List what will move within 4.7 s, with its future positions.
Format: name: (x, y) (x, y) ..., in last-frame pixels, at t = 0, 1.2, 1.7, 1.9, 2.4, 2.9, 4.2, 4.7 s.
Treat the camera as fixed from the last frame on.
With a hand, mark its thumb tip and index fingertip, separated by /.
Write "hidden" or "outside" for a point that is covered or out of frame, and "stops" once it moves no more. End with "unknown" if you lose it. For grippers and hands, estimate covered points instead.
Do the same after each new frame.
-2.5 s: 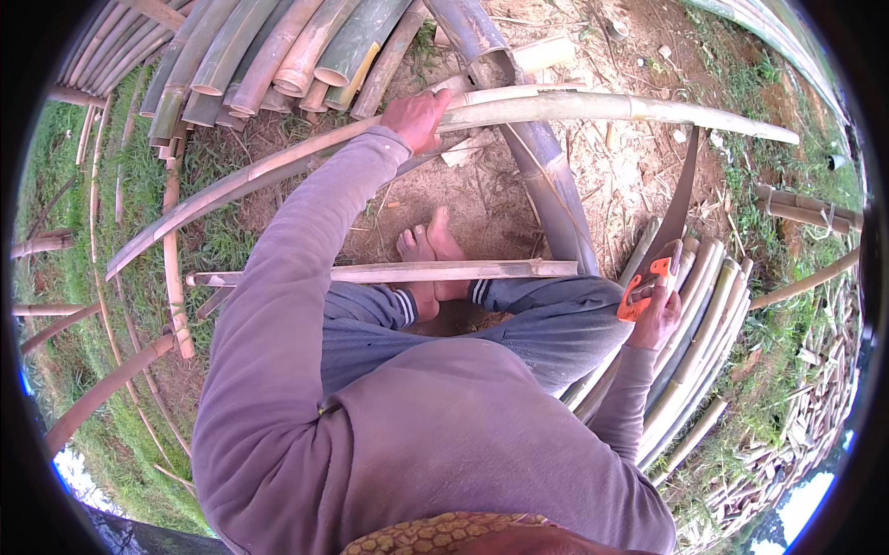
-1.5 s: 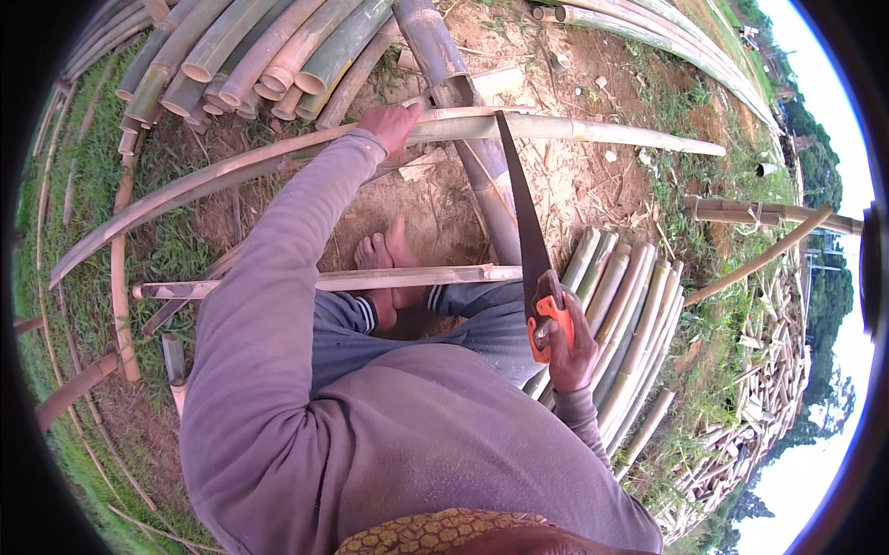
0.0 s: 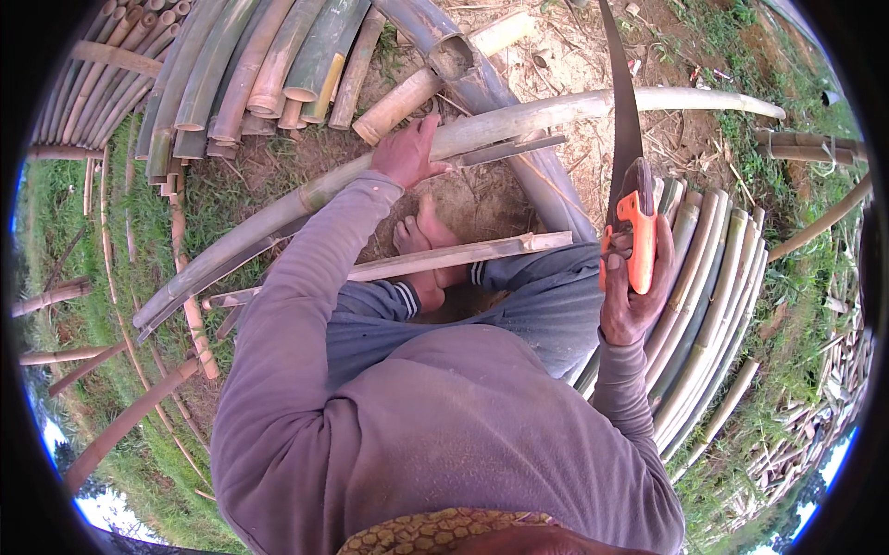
hand saw with orange handle: (629, 160) (557, 136) (541, 118) (543, 113) (537, 123) (534, 121) (536, 124) (561, 175)
long thick green bamboo pole: (444, 140) (368, 115) (378, 102) (377, 101) (373, 100) (369, 105) (348, 116) (350, 116)
left hand: (445, 167)/(434, 124) (448, 107)/(437, 71) (486, 67)/(459, 63) (486, 63)/(455, 66) (486, 55)/(455, 66) (491, 56)/(455, 67) (426, 89)/(429, 74) (430, 92)/(432, 77)
right hand: (616, 255)/(660, 220) (579, 208)/(597, 186) (562, 184)/(574, 160) (563, 179)/(584, 154) (560, 192)/(580, 166) (558, 183)/(575, 157) (567, 185)/(572, 185) (588, 254)/(589, 250)

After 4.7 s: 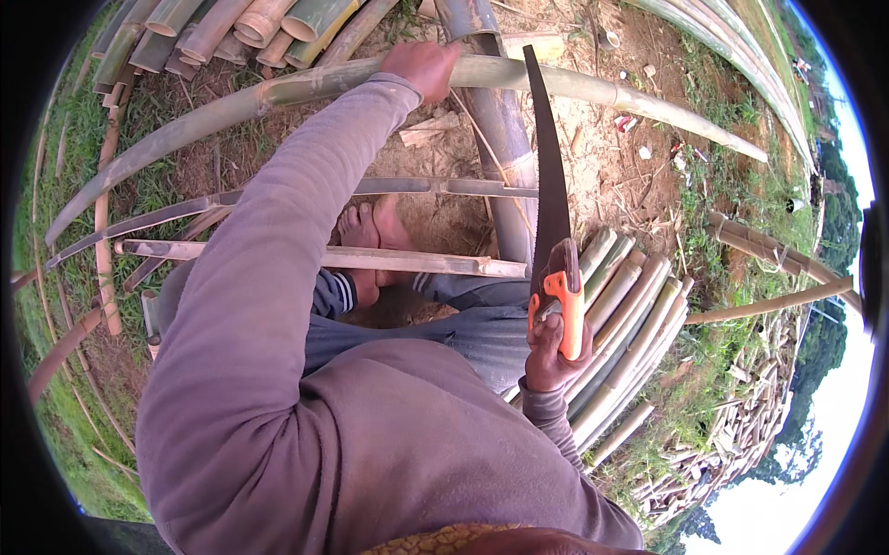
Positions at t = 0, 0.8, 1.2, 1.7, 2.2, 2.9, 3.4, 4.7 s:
hand saw with orange handle: (553, 222) (541, 57) (548, 186) (551, 217) (543, 53) (565, 167) (557, 194) (546, 40)
long thick green bamboo pole: (347, 76) (345, 76) (345, 76) (337, 75) (345, 60) (337, 61) (322, 64) (335, 66)
left hand: (436, 79)/(444, 64) (438, 74)/(448, 58) (435, 76)/(444, 62) (435, 78)/(442, 60) (445, 65)/(446, 36) (440, 68)/(436, 41) (438, 70)/(435, 41) (434, 67)/(427, 41)
right hand: (557, 306)/(556, 301) (552, 102)/(552, 114) (553, 263)/(555, 256) (552, 304)/(562, 289) (557, 101)/(559, 109) (576, 243)/(578, 239) (559, 268)/(565, 263) (560, 74)/(565, 89)

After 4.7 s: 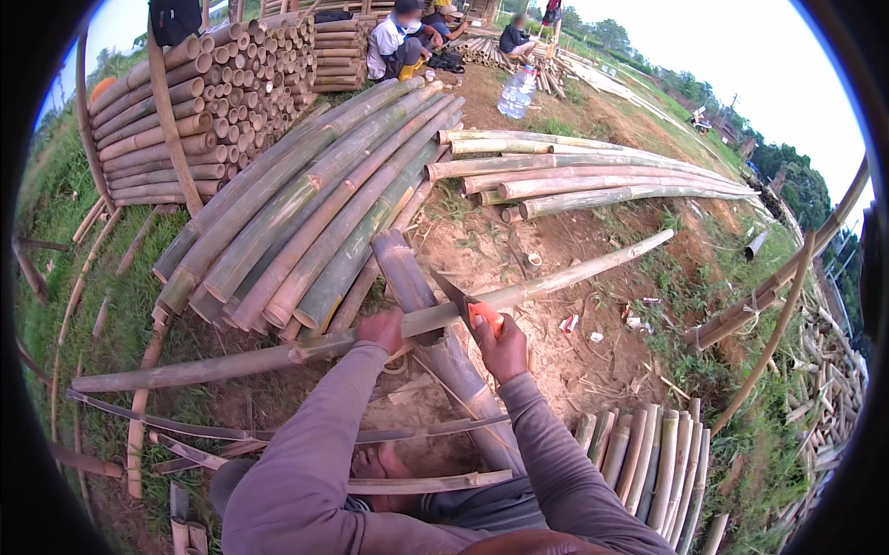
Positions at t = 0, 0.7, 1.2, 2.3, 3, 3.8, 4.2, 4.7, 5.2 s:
hand saw with orange handle: (464, 301) (465, 310) (462, 306) (454, 298) (456, 300) (464, 316) (471, 336) (477, 356) (483, 365)
long thick green bamboo pole: (333, 345) (327, 345) (321, 346) (311, 344) (326, 342) (326, 340) (326, 341) (313, 341) (303, 343)
right hand: (479, 322)/(490, 330) (487, 334)/(494, 337) (483, 327)/(490, 329) (472, 312)/(483, 317) (474, 318)/(483, 321) (485, 339)/(494, 340) (494, 368)/(500, 367) (503, 395)/(503, 393) (500, 406)/(505, 400)

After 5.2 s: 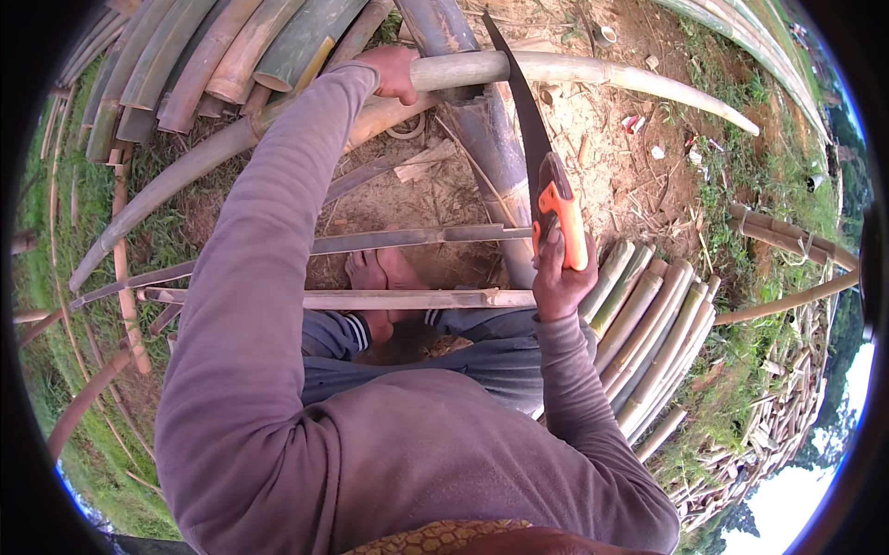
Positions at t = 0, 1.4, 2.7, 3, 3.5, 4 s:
hand saw with orange handle: (540, 153) (618, 190) (599, 195) stops
long thick green bamboo pole: (278, 114) (354, 89) (372, 243) (341, 138) (235, 295) (193, 192)
left hand: (403, 100)/(410, 68) (316, 131)/(323, 82) (159, 223)/(171, 224) (116, 246)/(129, 230) (136, 471)/(127, 454) (159, 486)/(154, 470)
right hand: (552, 220)/(559, 212) (590, 233)/(617, 223) (753, 288)/(731, 255) (855, 307)/(811, 173) (522, 53)/(451, 64) outside/(300, 9)

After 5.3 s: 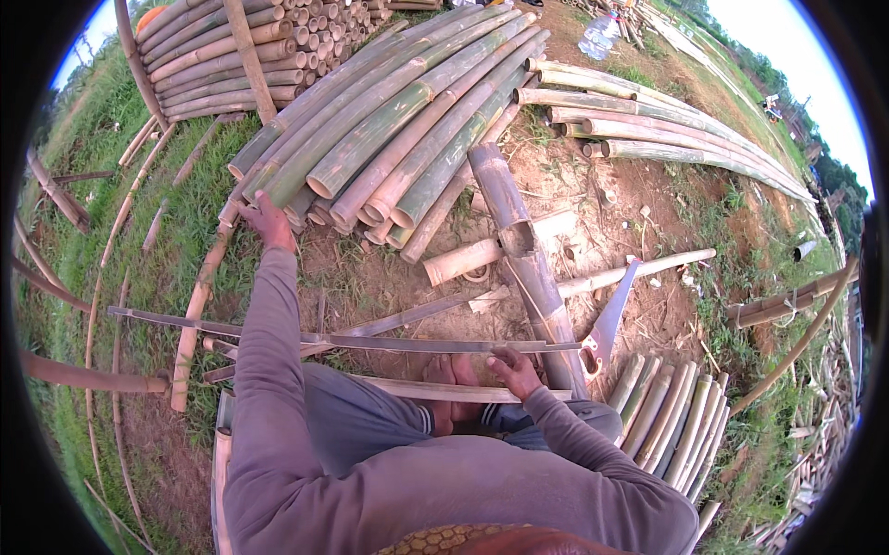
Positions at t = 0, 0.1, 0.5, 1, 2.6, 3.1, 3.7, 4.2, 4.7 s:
long thick green bamboo pole: (333, 128) (333, 126) (362, 111) (384, 108) stops
long thin dark bamboo strip: (361, 341) (361, 341) (361, 341) (361, 341) (361, 341) (329, 334) (421, 341) stops
pale split bamboo slat: (396, 387) (396, 387) (396, 387) (396, 387) (408, 394) (416, 391) (349, 330) (356, 244) (358, 259)
shorter pale bamboo pole: (576, 286) (576, 286) (576, 286) (596, 282) (394, 269) (372, 270) (372, 270) (350, 265) (360, 279)
left hand: (260, 189)/(240, 199) (270, 176)/(244, 194) (332, 166)/(287, 158) (471, 260)/(464, 238) (283, 363)/(273, 343) (312, 379)/(309, 367) (286, 322)/(286, 306) (340, 269)/(330, 280) (360, 265)/(356, 275)
right hand: (488, 363)/(492, 353) (485, 372)/(488, 359) (505, 347)/(510, 335) (553, 281)/(563, 301) (478, 270)/(478, 240) (455, 359)/(449, 332) (479, 372)/(476, 344) (492, 280)/(488, 254) (486, 265)/(478, 241)

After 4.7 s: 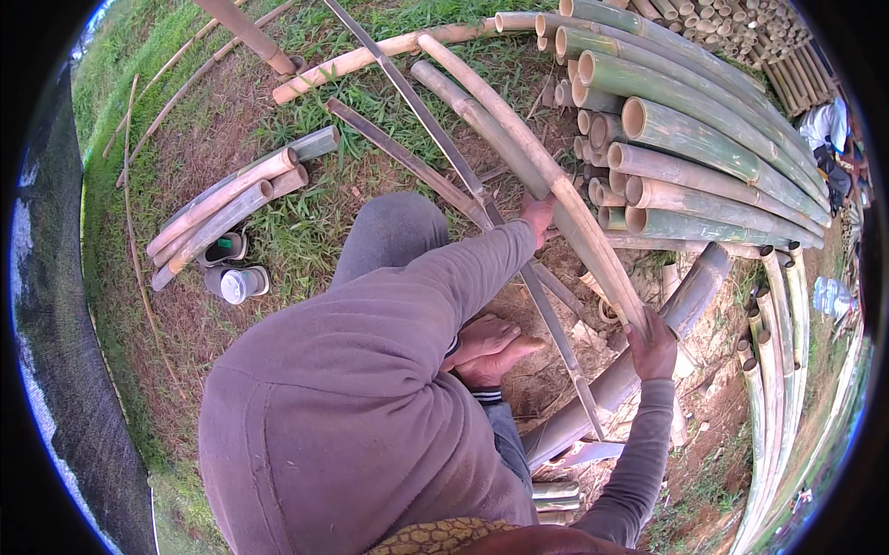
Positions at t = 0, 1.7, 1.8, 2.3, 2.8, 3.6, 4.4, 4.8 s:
hand saw with orange handle: (598, 446) (598, 446) (590, 445) (611, 471) (650, 436) (650, 421) (658, 411) (656, 413)
pale split bamboo slat: (556, 178) (617, 284) (619, 281) (622, 262) (622, 257) (622, 257) (570, 317) (540, 318)
shorter pale bamboo pole: (549, 201) (653, 328) (655, 324) (642, 306) (638, 298) (636, 296) (639, 287) (621, 263)
left hand: (558, 189)/(543, 188) (591, 277)/(621, 268) (592, 272)/(620, 263) (604, 263)/(626, 256) (604, 263)/(628, 256) (605, 262)/(628, 256) (592, 323)/(621, 306) (645, 335)/(651, 300)
right hand: (629, 328)/(647, 307) (579, 444)/(578, 447) (555, 438)/(560, 443) (594, 473)/(590, 481) (617, 472)/(622, 474) (628, 453)/(628, 456) (639, 447)/(642, 447) (636, 449)/(648, 450)

